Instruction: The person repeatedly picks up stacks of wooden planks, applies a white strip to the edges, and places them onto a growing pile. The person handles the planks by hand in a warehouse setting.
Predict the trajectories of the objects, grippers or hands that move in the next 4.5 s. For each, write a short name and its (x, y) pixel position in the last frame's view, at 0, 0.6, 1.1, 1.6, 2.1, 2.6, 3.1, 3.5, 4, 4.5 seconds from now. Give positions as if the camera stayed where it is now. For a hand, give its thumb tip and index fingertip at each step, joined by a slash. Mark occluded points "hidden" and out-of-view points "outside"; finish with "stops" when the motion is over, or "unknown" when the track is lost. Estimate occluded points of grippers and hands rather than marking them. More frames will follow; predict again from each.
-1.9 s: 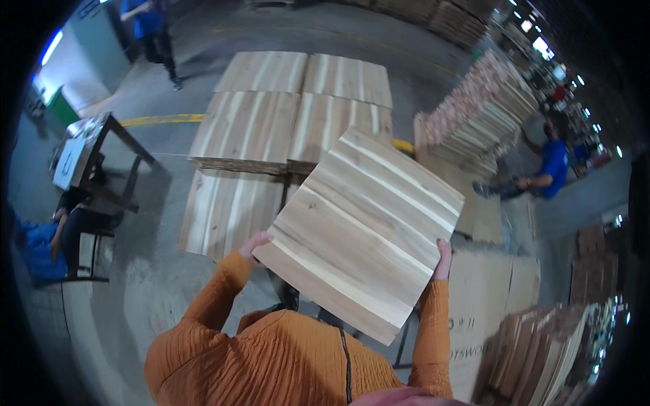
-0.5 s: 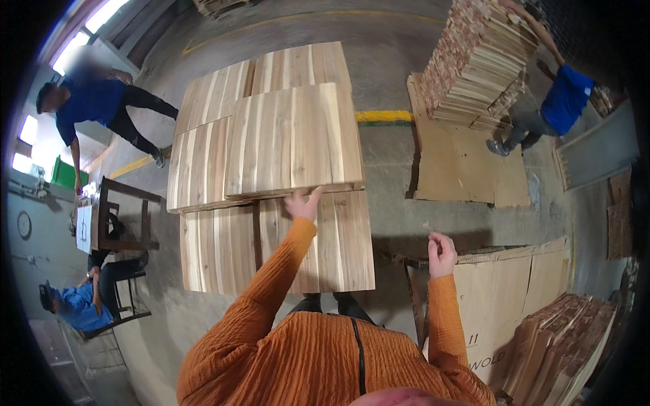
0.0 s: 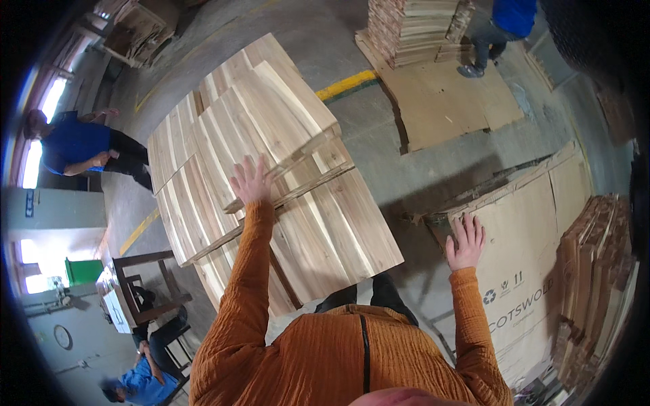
stack of striped wooden panels: (262, 132) (246, 84) (242, 77) (246, 70) (238, 82) stops
stack of striped wooden panels: hidden hidden hidden hidden (620, 277) (620, 277) (615, 281) (600, 276) (571, 280) (542, 344)
left hand: (273, 172)/(261, 155) (242, 111)/(233, 93) (238, 100)/(231, 84) (270, 110)/(264, 90) (422, 194)/(427, 170) (617, 250)/(599, 229) (624, 269)/(615, 254) (626, 256)/(608, 251) (567, 252)/(569, 250) (559, 395)/(589, 352)
right hand: (453, 238)/(458, 221) (453, 240)/(460, 220) (454, 240)/(461, 221) (453, 242)/(460, 221) (475, 252)/(491, 237) (588, 349)/(589, 338) (585, 357)/(590, 337) (596, 341)/(596, 328) (572, 348)/(574, 332) (540, 384)/(543, 373)

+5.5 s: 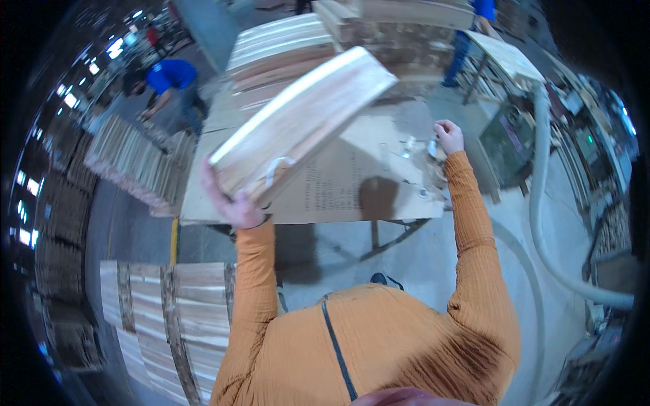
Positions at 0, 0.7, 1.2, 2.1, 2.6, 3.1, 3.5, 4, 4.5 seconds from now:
stack of striped wooden panels: (300, 127) (290, 119) (274, 119) (276, 119) (276, 120) (280, 118) (280, 119) (278, 117) (273, 111)
small white glue bottle: hidden hidden hidden hidden hidden hidden hidden (402, 168) (446, 190)
left hand: (241, 189)/(206, 159) (213, 174)/(192, 145) (195, 147)/(178, 127) (209, 147)/(186, 131) (209, 146)/(186, 130) (212, 148)/(189, 131) (211, 149)/(187, 131) (206, 144)/(183, 128) (188, 146)/(177, 124)
right hand: (435, 124)/(433, 124) (448, 181)/(446, 175) (448, 170)/(451, 167) (257, 123)/(248, 123) (278, 123)/(250, 124) (276, 124)/(248, 125) (280, 122)/(251, 123) (396, 133)/(390, 128) (440, 193)/(450, 185)

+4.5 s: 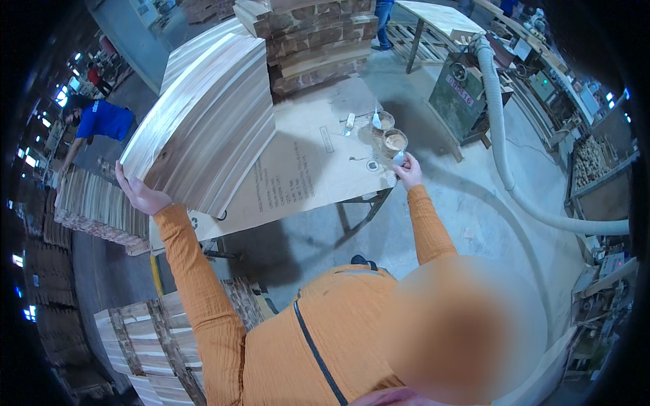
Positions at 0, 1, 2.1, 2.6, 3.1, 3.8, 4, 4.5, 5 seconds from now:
stack of striped wooden panels: (205, 124) (197, 142) (190, 141) (191, 141) (193, 141) (194, 142) (194, 142) (195, 142) (198, 131)
small white glue bottle: (399, 158) (190, 77) (186, 105) (189, 102) (189, 105) (191, 106) (193, 106) (209, 85) (380, 130)
left hand: (130, 179)/(118, 160) (146, 171)/(124, 161) (143, 171)/(124, 161) (144, 171)/(124, 161) stops
right hand: (393, 163)/(402, 153) (191, 69)/(193, 71) (184, 88)/(190, 94) (188, 87)/(193, 93) (187, 89)/(192, 96) (188, 89)/(194, 96) (189, 90)/(195, 97) (208, 70)/(206, 73) (382, 131)/(380, 129)

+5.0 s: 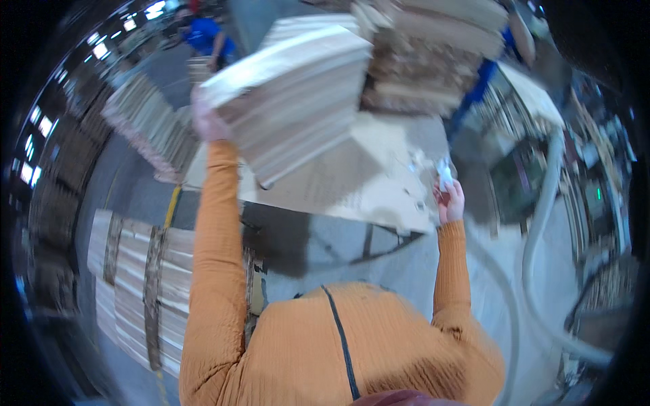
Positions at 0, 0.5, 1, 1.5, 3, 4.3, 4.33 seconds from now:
stack of striped wooden panels: (289, 99) (305, 99) (301, 162) (303, 194) (274, 196) (122, 329) (121, 328)
small white glue bottle: (445, 178) (446, 213) (446, 219) stops
left hand: (201, 99)/(201, 83) (205, 124)/(202, 99) (206, 211)/(208, 190) (246, 253)/(264, 233) (251, 232)/(250, 235) (132, 362)/(137, 360) (130, 360)/(135, 358)
right hand: (447, 180)/(446, 177) (443, 217)/(449, 213) (433, 196)/(420, 197) (374, 207)/(358, 212) (364, 138)/(371, 146) (136, 286)/(149, 285) (134, 286)/(147, 285)

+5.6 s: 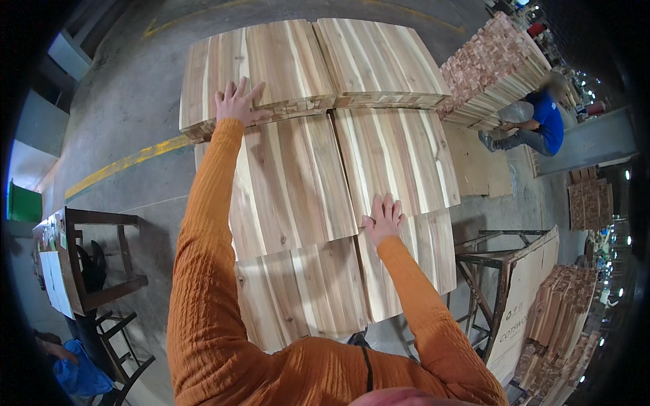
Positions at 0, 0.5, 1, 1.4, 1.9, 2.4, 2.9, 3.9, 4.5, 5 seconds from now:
stack of striped wooden panels: (256, 77) (258, 75) (261, 72) (266, 74) (267, 87) stops
stack of striped wooden panels: (574, 304) (574, 304) (574, 304) (574, 304) (574, 304) (574, 304) (574, 304) (571, 303) (554, 309) (528, 305)
left hand: (268, 113)/(263, 81) (269, 107)/(261, 83) (274, 88)/(283, 101) (273, 94)/(282, 104) (361, 256)/(361, 259) (432, 341)/(426, 341) (527, 342)/(522, 340) (587, 303)/(579, 297) (582, 291)/(570, 296) (549, 290)/(543, 295)
right hand: (367, 217)/(379, 196) (366, 218)/(378, 196) (364, 219)/(377, 197) (363, 218)/(377, 197) (370, 245)/(372, 238) (409, 371)/(407, 368) (440, 386)/(440, 382) (508, 366)/(507, 362) (557, 357)/(555, 348) (529, 355)/(530, 346)

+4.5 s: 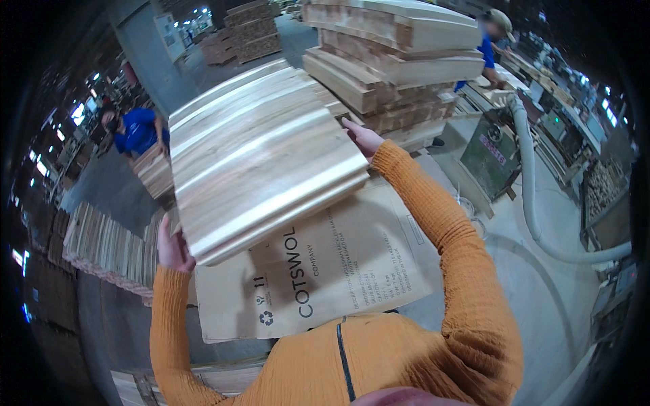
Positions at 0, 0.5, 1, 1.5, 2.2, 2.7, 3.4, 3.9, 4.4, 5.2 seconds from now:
stack of striped wooden panels: (266, 167) (285, 202) (289, 222) (307, 268) (350, 274) (341, 266) (340, 274) (312, 289) (303, 312) (319, 269)
left hand: (164, 217)/(195, 216) (220, 241)/(238, 231) (180, 293)/(170, 247) (240, 375)/(207, 342) (337, 396)/(267, 372) (338, 385)/(261, 362) (343, 389)/(262, 368) (282, 370)/(242, 340) (317, 371)/(262, 362) (329, 374)/(248, 351)
right hand: (338, 122)/(322, 136) (355, 179)/(342, 179) (400, 198)/(388, 193) (427, 223)/(404, 200) (463, 229)/(463, 225) (463, 231)/(465, 227) (414, 205)/(405, 193) (390, 203)/(383, 202) (396, 210)/(393, 209) (353, 197)/(351, 178)

